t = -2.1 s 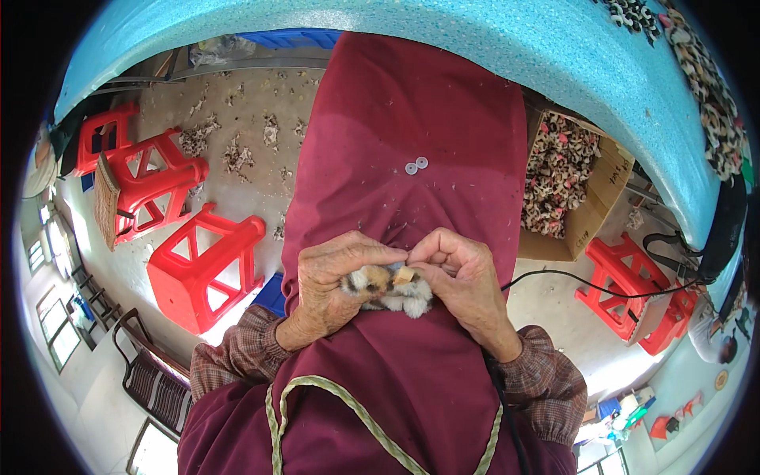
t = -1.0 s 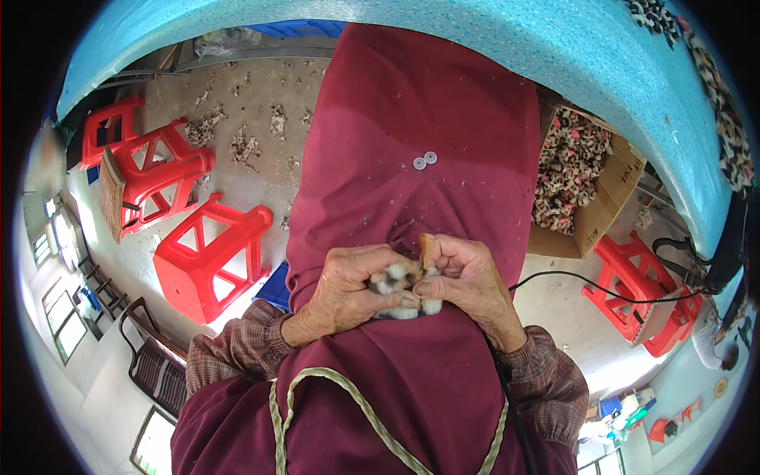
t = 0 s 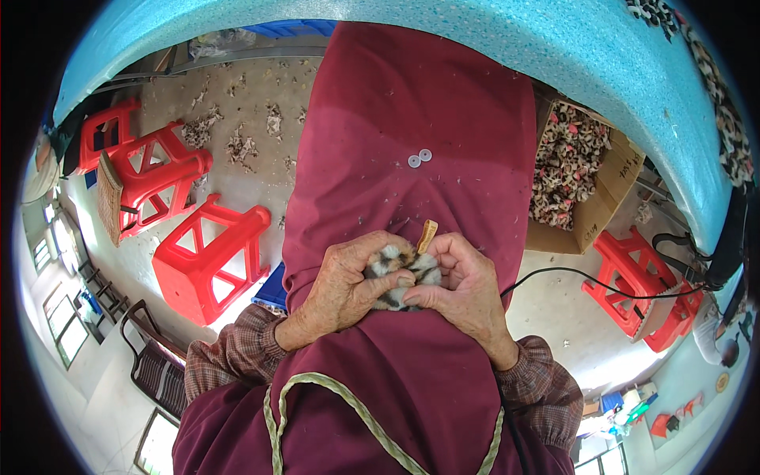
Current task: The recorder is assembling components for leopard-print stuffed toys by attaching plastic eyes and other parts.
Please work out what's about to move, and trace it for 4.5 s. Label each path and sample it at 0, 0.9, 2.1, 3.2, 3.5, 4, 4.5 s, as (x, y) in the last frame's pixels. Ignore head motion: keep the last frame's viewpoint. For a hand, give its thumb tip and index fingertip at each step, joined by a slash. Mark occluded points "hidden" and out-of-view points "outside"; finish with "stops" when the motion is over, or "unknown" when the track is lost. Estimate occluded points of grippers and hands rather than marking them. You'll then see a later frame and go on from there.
leopard-print plush toy with tan loop: (401, 278) (402, 266) (404, 266) (395, 241) (394, 239) (394, 240) (392, 230)
left hand: (409, 276)/(406, 254) (406, 257)/(401, 239) (414, 275)/(422, 244) (399, 242)/(408, 214) (397, 235)/(408, 211) (397, 236)/(407, 213) (397, 221)/(405, 199)
right hand: (403, 289)/(422, 258) (436, 247)/(425, 241) (453, 231)/(447, 221) (647, 50)/(648, 35) (610, 24)/(616, 10) (619, 38)/(618, 21) (657, 54)/(660, 40)

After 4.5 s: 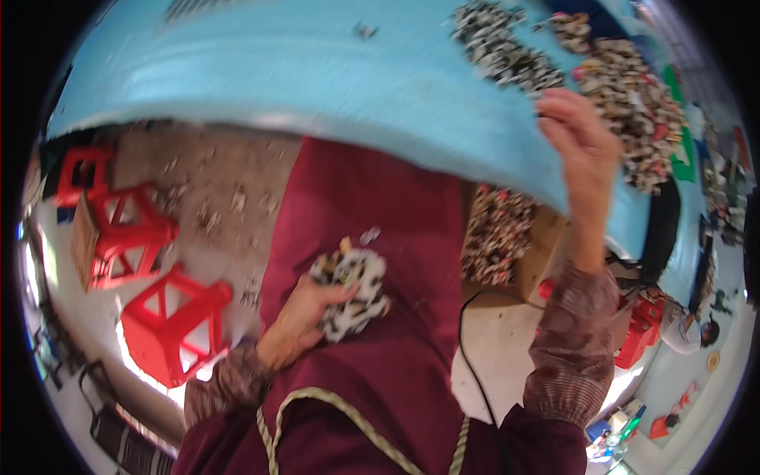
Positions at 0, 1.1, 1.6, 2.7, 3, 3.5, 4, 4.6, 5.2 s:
leopard-print plush toy with tan loop: (351, 291) (359, 294) (369, 313) (366, 340) (347, 367) (353, 356) (340, 346) (341, 348) (337, 339)
translucent plastic washer: (374, 232) (374, 232) (374, 232) (374, 232) (374, 232) (374, 232) (383, 234) (348, 307) (347, 310)
left hand: (355, 283)/(360, 267) (370, 310)/(368, 289) (382, 336)/(370, 306) (360, 335)/(369, 312) (363, 362)/(356, 338) (356, 363)/(364, 333) (351, 343)/(349, 326) (349, 348)/(352, 330) (343, 327)/(344, 316)
right hand: (538, 123)/(540, 111) (389, 302)/(391, 290) (386, 322)/(391, 320) (381, 330)/(385, 315) (372, 360)/(382, 354) (387, 306)/(389, 298) (384, 233)/(383, 229) (351, 306)/(345, 280) (354, 314)/(349, 291)

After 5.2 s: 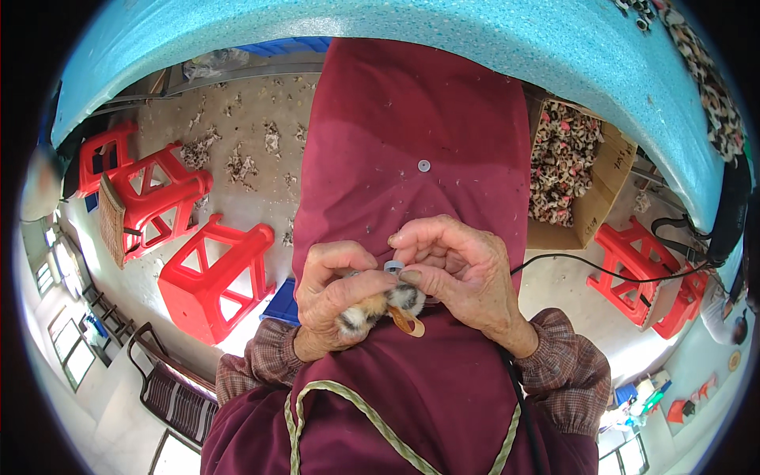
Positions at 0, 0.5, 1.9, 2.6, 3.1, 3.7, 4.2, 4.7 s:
leopard-print plush toy with tan loop: (380, 304) (381, 295) (398, 267) (399, 289) (402, 275) (409, 273) (395, 256) (396, 251)
black plastic toy eye: hidden hidden (419, 260) (423, 294) (441, 269) (423, 252) (409, 239) hidden
left hand: (388, 286)/(390, 275) (384, 275)/(386, 255) (380, 248)/(402, 236) (390, 293)/(411, 258) (376, 249)/(411, 251) (392, 255)/(414, 254) (384, 241)/(402, 225) (380, 232)/(405, 226)
right hand: (403, 271)/(396, 242) (408, 267)/(400, 249) (430, 234)/(433, 232) (428, 257)/(435, 250) (438, 227)/(427, 223) (432, 232)/(429, 221) (655, 50)/(654, 36) (662, 63)/(659, 51)

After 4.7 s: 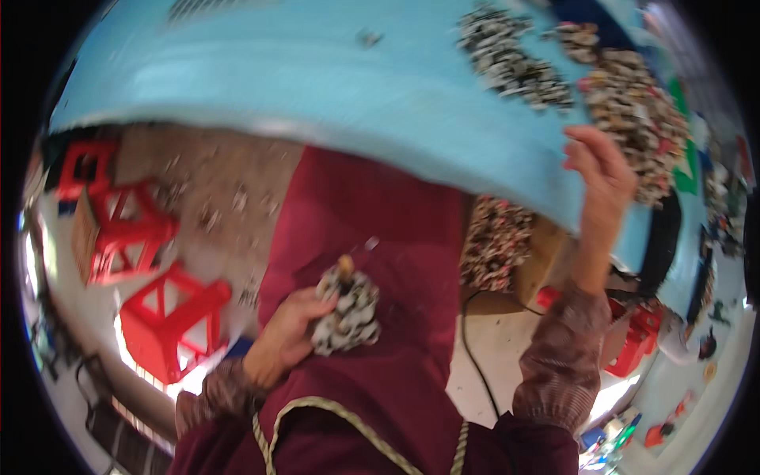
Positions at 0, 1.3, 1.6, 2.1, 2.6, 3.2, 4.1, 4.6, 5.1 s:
leopard-print plush toy with tan loop: (347, 310) (350, 319) (358, 315) (362, 324) (352, 367) (358, 355) (346, 356) (348, 349) (357, 352)
translucent plastic washer: (370, 243) (370, 243) (370, 243) (370, 243) (370, 243) (379, 245) (347, 337) hidden hidden
left hand: (336, 294)/(355, 291) (351, 304)/(362, 298) (363, 333)/(359, 302) (360, 341)/(364, 312) (336, 355)/(344, 345) (337, 365)/(347, 353) (344, 357)/(345, 348) (340, 346)/(347, 321) (347, 353)/(354, 332)
right hand: (567, 147)/(566, 137) (375, 316)/(374, 305) (376, 313)/(381, 309) (396, 310)/(387, 303) (373, 372)/(375, 361) (380, 243)/(377, 236) (354, 341)/(347, 333) (354, 335)/(351, 330) (366, 359)/(361, 341)

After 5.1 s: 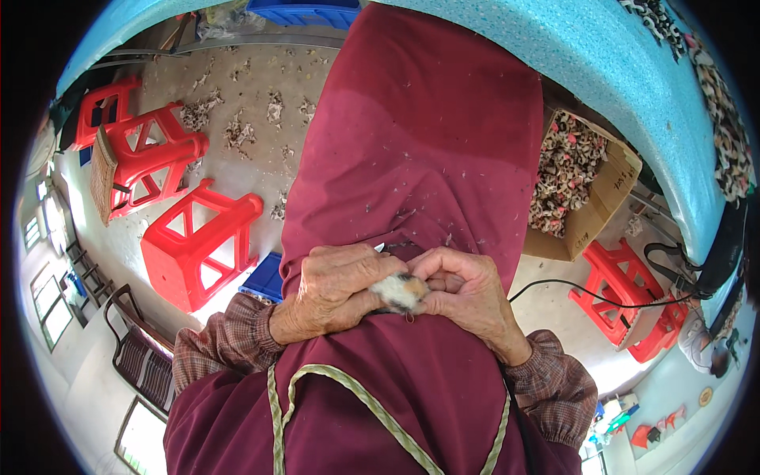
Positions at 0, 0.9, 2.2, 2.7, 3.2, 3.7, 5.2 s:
leopard-print plush toy with tan loop: (400, 292) (375, 273) (435, 308) (442, 308) (438, 289) (453, 275) (487, 258)
black plastic toy eye: hidden hidden hidden (463, 298) (469, 276) (475, 254) hidden
small black plastic toy part: hidden hidden hidden (477, 308) (478, 284) (491, 263) hidden
left hand: (388, 292)/(401, 265) (368, 276)/(376, 253) (431, 331)/(457, 281) (432, 333)/(459, 286) (442, 305)/(449, 278) (456, 292)/(466, 248) (472, 249)/(499, 238)
right hand: (411, 301)/(407, 278) (385, 287)/(401, 266) (460, 254)/(467, 244) (471, 269)/(483, 256) (455, 252)/(467, 242) (509, 227)/(487, 213) (508, 218)/(496, 200)

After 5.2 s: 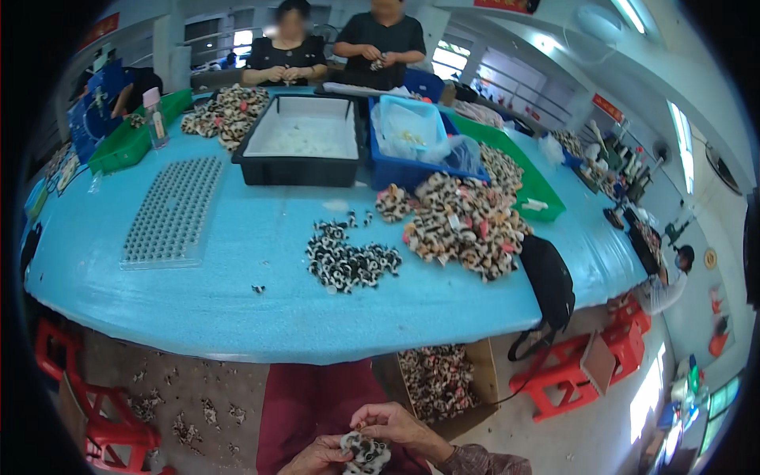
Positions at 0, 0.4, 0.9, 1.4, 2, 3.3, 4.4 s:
leopard-print plush toy with tan loop: (366, 452) (379, 457) (506, 161) hidden hidden hidden hidden
leopard-print plush toy with pink lining: hidden hidden hidden hidden hidden (376, 411) (343, 432)
left hand: (351, 451)/(368, 441) (362, 466)/(376, 449) (318, 429)/(308, 409) (293, 387)/(288, 387) (350, 416)/(342, 376) (360, 423)/(354, 402) (346, 437)/(344, 430)
right hand: (360, 430)/(352, 426) (383, 443)/(374, 441) (523, 236)/(521, 230) (488, 296)/(483, 295) (504, 273)/(504, 267) (375, 405)/(373, 386) (356, 431)/(350, 418)

